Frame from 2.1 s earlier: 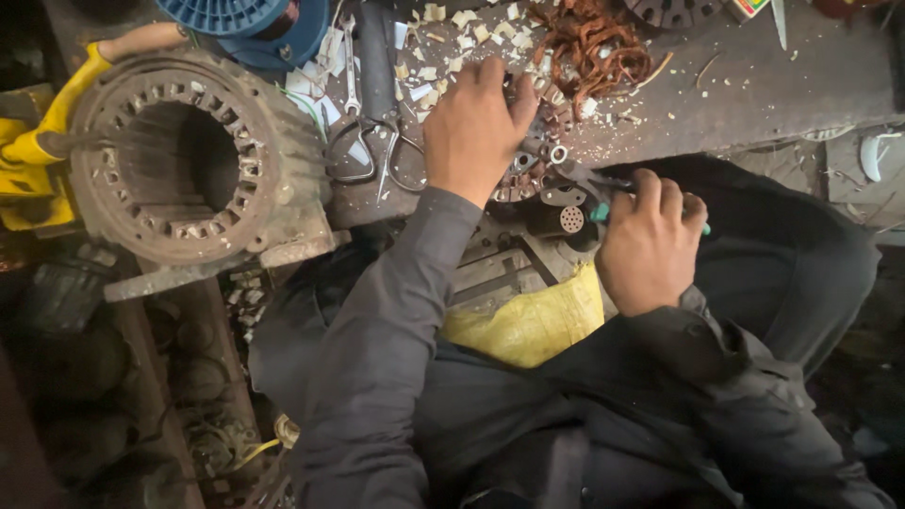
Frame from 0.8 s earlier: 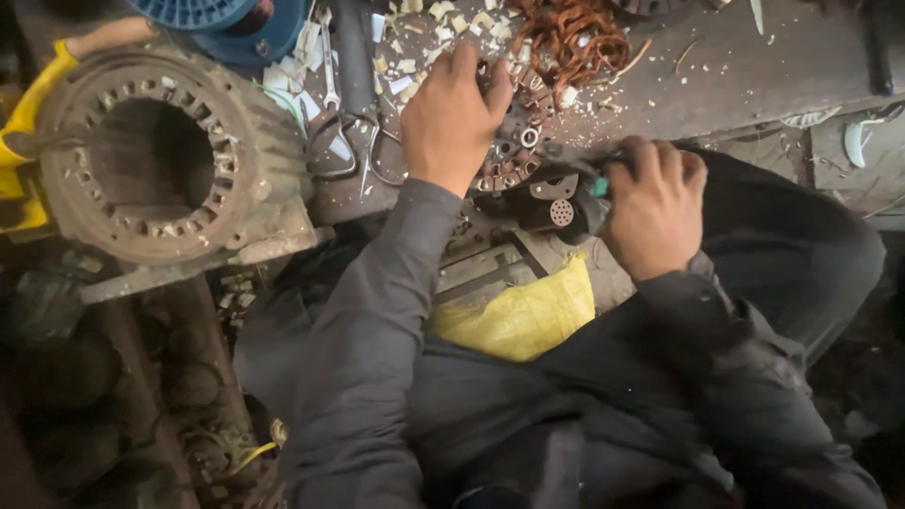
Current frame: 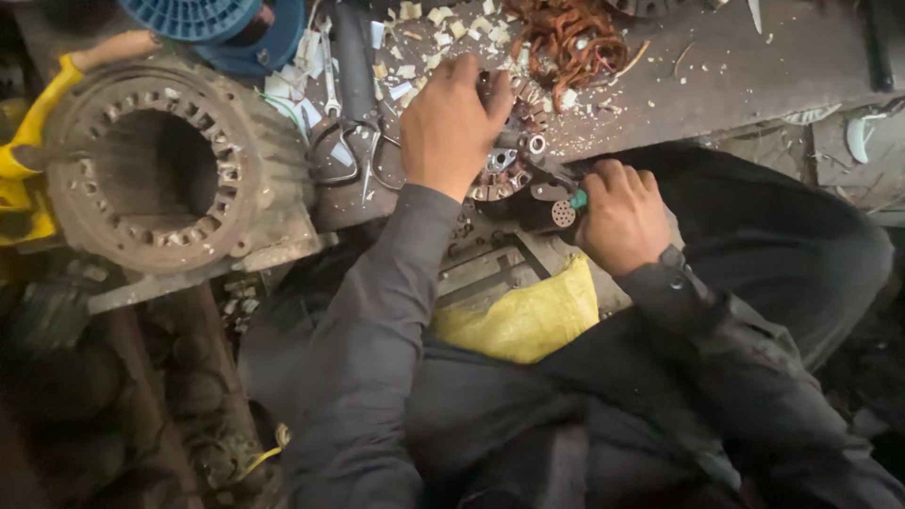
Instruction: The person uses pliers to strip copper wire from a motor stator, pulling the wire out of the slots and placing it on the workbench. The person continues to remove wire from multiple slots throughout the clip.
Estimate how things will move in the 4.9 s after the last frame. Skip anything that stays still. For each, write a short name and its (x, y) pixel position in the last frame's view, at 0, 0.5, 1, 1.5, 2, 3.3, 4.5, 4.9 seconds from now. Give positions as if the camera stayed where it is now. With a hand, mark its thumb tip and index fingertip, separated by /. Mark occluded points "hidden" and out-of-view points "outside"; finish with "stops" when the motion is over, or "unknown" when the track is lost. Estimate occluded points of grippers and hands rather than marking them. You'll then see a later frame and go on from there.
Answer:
left hand: (504, 74)/(474, 78) (510, 72)/(475, 77) (506, 75)/(473, 82) (508, 68)/(475, 77) (503, 75)/(467, 75) (515, 65)/(478, 62) (492, 74)/(440, 92) (497, 72)/(443, 82)
right hand: (592, 207)/(591, 186) (581, 191)/(598, 174) (589, 208)/(608, 178) (595, 217)/(584, 183) (578, 200)/(598, 174) (578, 199)/(576, 182) (590, 208)/(592, 192) (587, 214)/(590, 200)

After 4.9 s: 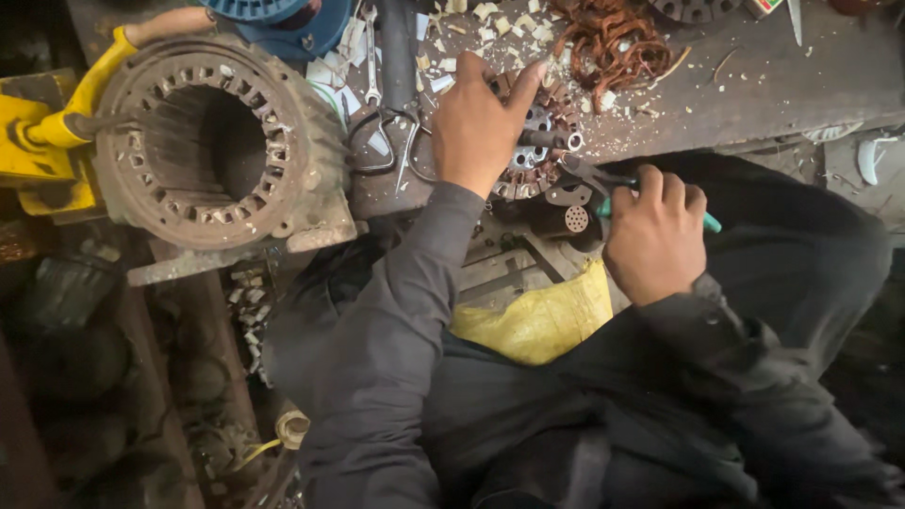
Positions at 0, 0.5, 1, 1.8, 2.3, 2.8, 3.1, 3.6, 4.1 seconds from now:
left hand: (541, 69)/(483, 77) (543, 60)/(485, 72) (541, 59)/(482, 70) (546, 60)/(488, 66) (548, 59)/(487, 63) stops
right hand: (619, 216)/(622, 202) (623, 214)/(623, 190) (629, 208)/(626, 183) (624, 202)/(632, 195) (622, 197)/(620, 179) (617, 190)/(633, 163) (618, 193)/(633, 166) (627, 218)/(621, 192) (622, 202)/(633, 177)

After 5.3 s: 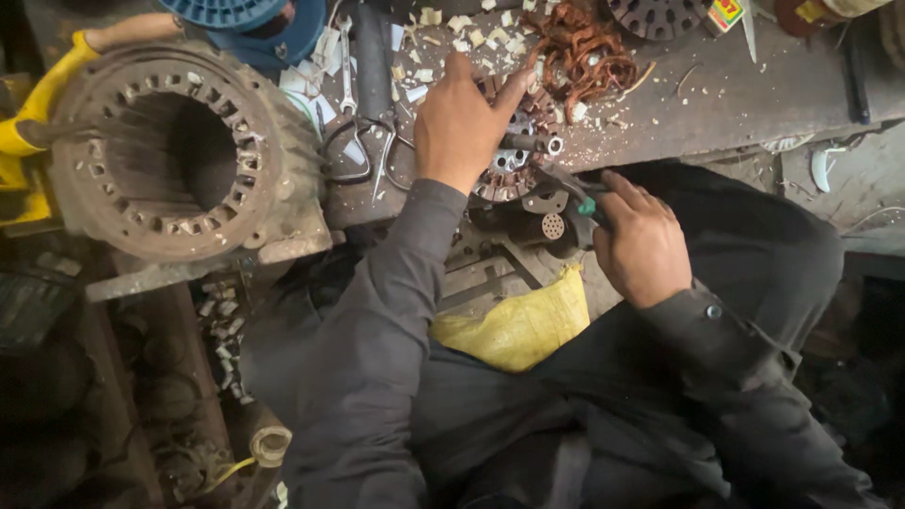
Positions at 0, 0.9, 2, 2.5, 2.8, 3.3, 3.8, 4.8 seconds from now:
green-handled pliers: (580, 191) (579, 185) (560, 215) (681, 46) (639, 1) outside (570, 66) (583, 189)
round copper-wound stator with shaft: (508, 144) (511, 147) (501, 142) (505, 131) (504, 127) (473, 104) (435, 25) (526, 88)
left hand: (530, 74)/(470, 76) (525, 79)/(469, 87) (515, 72)/(456, 79) (481, 129)/(484, 61) (536, 128)/(472, 41) (424, 52)/(463, 37) outside (495, 18)/outside
right hand: (599, 229)/(598, 196) (565, 197)/(590, 186) (563, 246)/(561, 245) (669, 102)/(651, 96) (649, 53)/(635, 26) (620, 43)/(615, 6) (596, 122)/(580, 53) (598, 221)/(601, 231)

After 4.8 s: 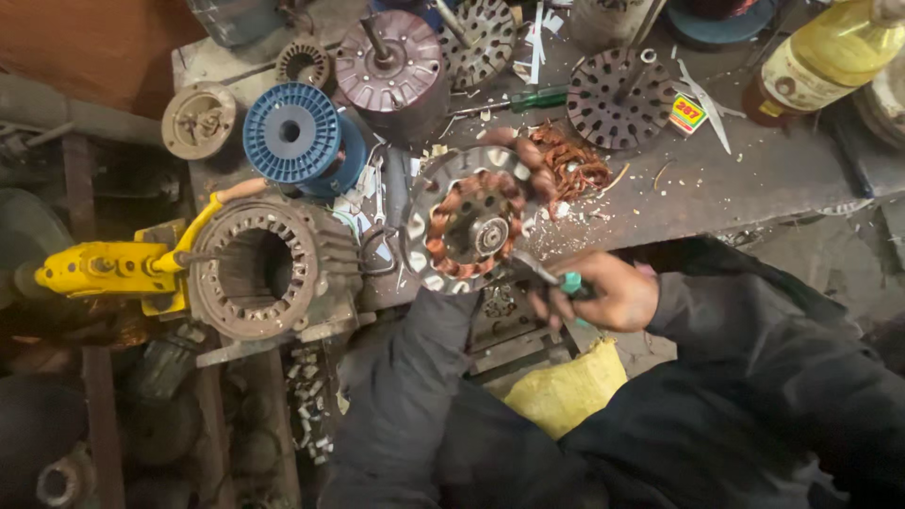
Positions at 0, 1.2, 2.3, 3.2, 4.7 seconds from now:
green-handled pliers: (557, 281) (511, 203) (587, 180) (508, 194) (521, 206)
round copper-wound stator with shaft: (470, 222) (410, 192) (390, 177) (398, 180) (429, 190)
left hand: (441, 181)/(507, 139) (382, 156)/(408, 118) (357, 173)/(388, 137) (364, 161)/(388, 126) (389, 177)/(398, 135)
right hand: (574, 309)/(574, 318) (539, 221)/(516, 180) (610, 197)/(606, 188) (536, 206)/(529, 188) (544, 223)/(535, 198)

